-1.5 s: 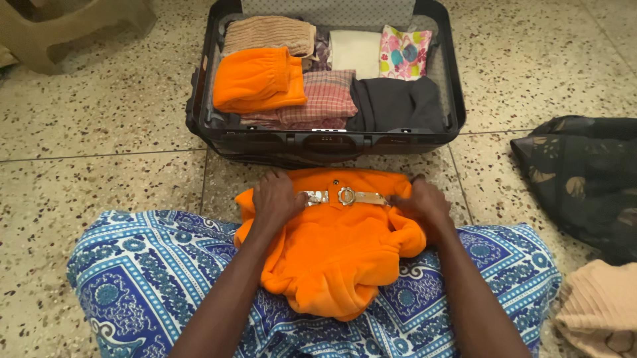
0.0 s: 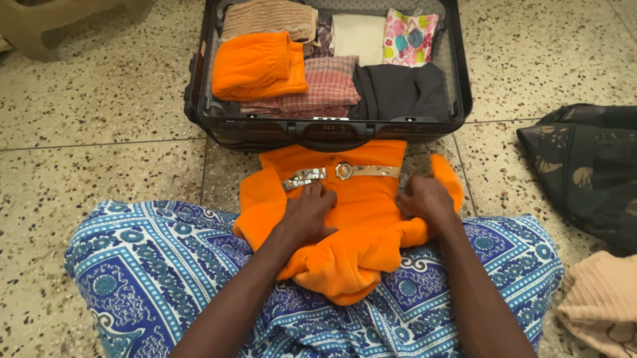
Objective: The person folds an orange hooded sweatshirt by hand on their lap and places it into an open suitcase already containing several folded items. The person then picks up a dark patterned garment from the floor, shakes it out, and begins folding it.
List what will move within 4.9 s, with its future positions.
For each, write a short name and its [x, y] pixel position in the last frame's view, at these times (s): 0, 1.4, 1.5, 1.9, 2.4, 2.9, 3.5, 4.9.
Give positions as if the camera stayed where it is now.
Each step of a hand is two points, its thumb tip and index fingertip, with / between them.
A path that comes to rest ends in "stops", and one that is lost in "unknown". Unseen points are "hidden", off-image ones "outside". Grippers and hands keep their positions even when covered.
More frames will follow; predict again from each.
orange hooded sweatshirt: [348, 217] [342, 224] [343, 226] [342, 228] [345, 228] [343, 226] [337, 224] [338, 225]
left hand: [336, 234]/[331, 205] [324, 184]/[318, 174] [329, 186]/[322, 179] [336, 193]/[333, 180] [331, 185]/[329, 181] [329, 178]/[320, 174] [302, 173]/[306, 184] [308, 175]/[301, 179]
right hand: [400, 198]/[411, 197] [355, 181]/[358, 171] [357, 181]/[357, 173] [351, 201]/[351, 190] [354, 186]/[352, 182] [349, 192]/[344, 170] [326, 186]/[326, 168] [333, 192]/[333, 178]

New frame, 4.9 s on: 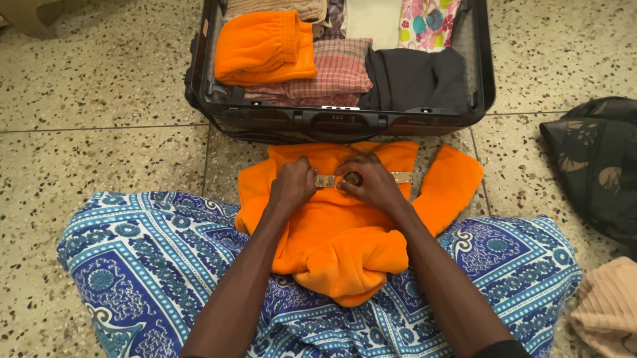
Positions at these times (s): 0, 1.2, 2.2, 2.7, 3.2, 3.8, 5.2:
orange hooded sweatshirt: [343, 221] [357, 220] [343, 212] [338, 210] [340, 210] [345, 216] [352, 211]
left hand: [314, 169]/[306, 173] [369, 172]/[370, 173] [418, 174]/[399, 167] [405, 165]/[402, 162] [424, 171]/[410, 168] [445, 199]/[443, 183] [493, 163]/[454, 129]
right hand: [339, 187]/[339, 173] [400, 176]/[402, 177] [403, 210]/[415, 209] [405, 218]/[422, 215] [433, 184]/[470, 171] [517, 137]/[502, 133] [551, 143]/[527, 127]

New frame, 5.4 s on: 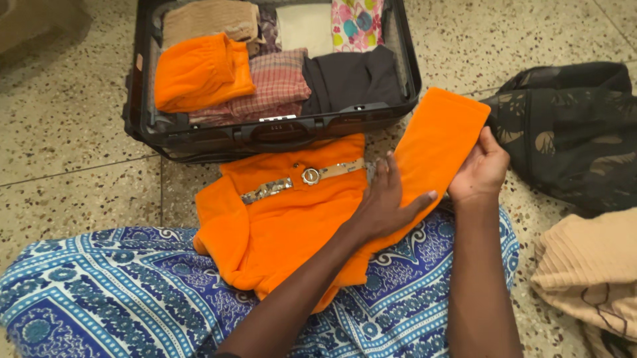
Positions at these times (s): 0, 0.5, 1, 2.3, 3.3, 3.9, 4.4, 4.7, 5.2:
orange hooded sweatshirt: [302, 217] [297, 220] [295, 221] [298, 223] [287, 228] [281, 234] [281, 231] [286, 234] [293, 229]
left hand: [433, 197]/[386, 153] [444, 235]/[420, 182] [455, 246]/[457, 195] [430, 239]/[425, 184] [334, 201]/[348, 200] [330, 219]/[312, 186] [339, 230]/[340, 224] [242, 192]/[226, 186] [226, 201]/[197, 197]
right hand: [488, 125]/[467, 110] [396, 151]/[401, 127] [495, 183]/[523, 167] [447, 132]/[450, 129] [362, 162]/[368, 175] [341, 182]/[343, 157] [322, 207]/[324, 172] [296, 188]/[302, 188] [226, 231]/[238, 235]

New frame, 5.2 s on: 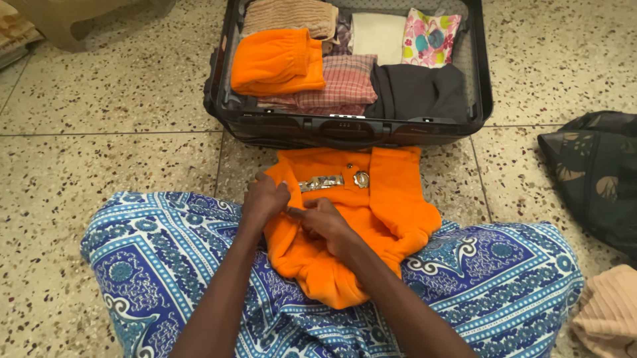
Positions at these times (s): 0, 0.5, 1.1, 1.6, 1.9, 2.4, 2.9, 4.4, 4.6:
orange hooded sweatshirt: [346, 221] [352, 220] [350, 220] [359, 219] [360, 219] [358, 221] [357, 221] [351, 215] [352, 215]
left hand: [287, 183]/[260, 176] [264, 155]/[270, 152] [246, 149]/[271, 137] [302, 173]/[319, 162] [311, 172]/[331, 173] [289, 158]/[308, 154] [288, 142]/[318, 138] [277, 190]/[260, 186] [274, 183]/[257, 176]
right hand: [288, 211]/[294, 217] [276, 212]/[270, 183] [304, 183]/[316, 155] [337, 167]/[339, 143] [328, 172]/[337, 138] [324, 177]/[328, 171] [299, 201]/[294, 188] [308, 254]/[319, 241] [317, 250]/[327, 248]

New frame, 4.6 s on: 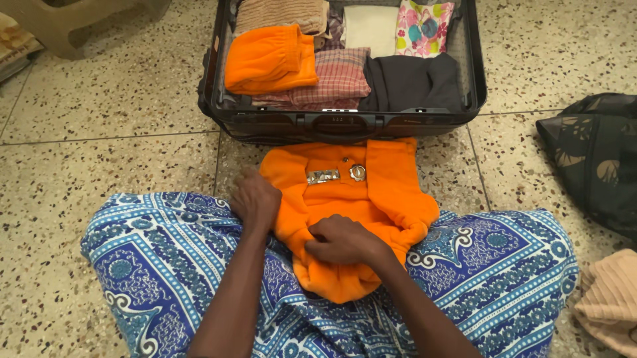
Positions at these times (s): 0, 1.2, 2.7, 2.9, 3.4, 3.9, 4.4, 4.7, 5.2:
left hand: [267, 181]/[249, 175] [293, 158]/[286, 147] [338, 206]/[320, 207] [342, 197]/[326, 211] [342, 206]/[353, 190] [326, 170]/[357, 204] [334, 178]/[345, 193] [303, 161]/[351, 205] [326, 186]/[336, 180]
right hand: [309, 246]/[320, 244] [309, 246]/[320, 249] [360, 265]/[337, 248] [363, 241]/[352, 222] [372, 176]/[370, 176] [392, 171]/[405, 171] [331, 210]/[361, 192] [347, 206]/[375, 186] [371, 196]/[363, 184]

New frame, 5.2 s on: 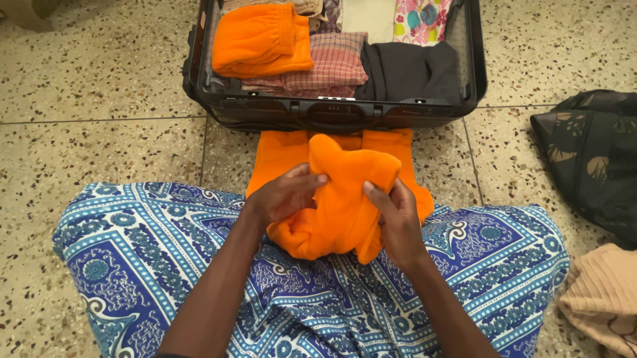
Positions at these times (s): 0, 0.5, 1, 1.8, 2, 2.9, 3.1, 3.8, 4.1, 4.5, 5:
left hand: [322, 177]/[331, 170] [332, 182]/[328, 193] [323, 187]/[306, 184] [326, 201]/[325, 174] [326, 204]/[325, 175] [326, 196]/[322, 178] [333, 191]/[326, 177] [333, 195]/[329, 184] [314, 174]/[317, 176] [334, 189]/[330, 173] [338, 187]/[330, 178]
right hand: [371, 188]/[362, 175] [363, 185]/[382, 183] [357, 203]/[359, 187] [330, 214]/[334, 194] [328, 222]/[330, 199] [382, 173]/[382, 169] [403, 185]/[432, 173] [397, 185]/[407, 183] [387, 188]/[416, 164] [375, 182]/[395, 157] [384, 168]/[393, 182]

